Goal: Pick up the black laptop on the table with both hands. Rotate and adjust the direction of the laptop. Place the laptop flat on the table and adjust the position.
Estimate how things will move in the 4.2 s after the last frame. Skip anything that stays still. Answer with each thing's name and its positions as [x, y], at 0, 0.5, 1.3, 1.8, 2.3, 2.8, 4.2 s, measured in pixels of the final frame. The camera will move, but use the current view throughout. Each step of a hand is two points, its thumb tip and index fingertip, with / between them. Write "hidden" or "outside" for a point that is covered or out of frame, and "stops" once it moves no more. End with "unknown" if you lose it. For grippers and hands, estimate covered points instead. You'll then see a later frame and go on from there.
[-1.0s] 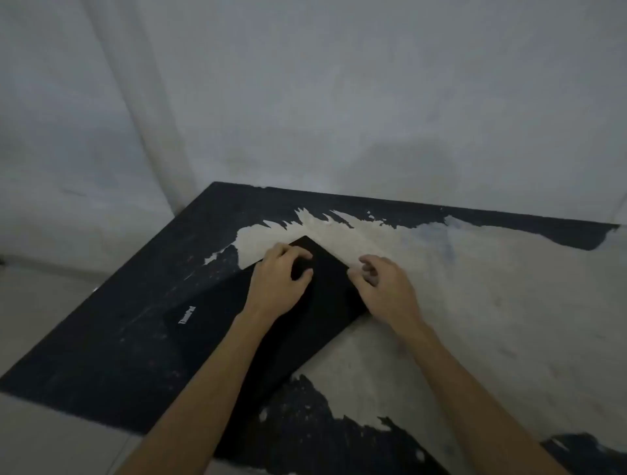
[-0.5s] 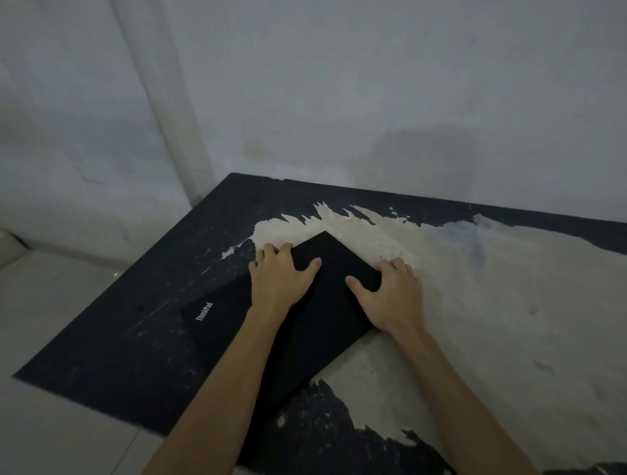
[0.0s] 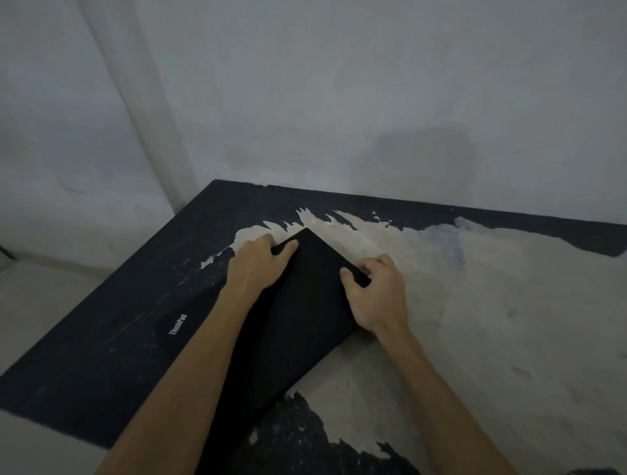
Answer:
black ThinkPad laptop: [269, 328] [297, 309] [382, 300] [395, 296] [374, 236] [393, 242] [389, 252]
left hand: [294, 240]/[274, 258] [280, 194]/[268, 231] [341, 155]/[324, 192] [331, 150]/[326, 199] [256, 175]/[274, 197] [318, 212]/[322, 199] [347, 245]/[322, 232]
right hand: [343, 268]/[351, 273] [370, 232]/[401, 218] [396, 170]/[391, 150] [382, 183]/[375, 174] [473, 203]/[542, 156] [482, 243]/[488, 217] [460, 250]/[456, 264]

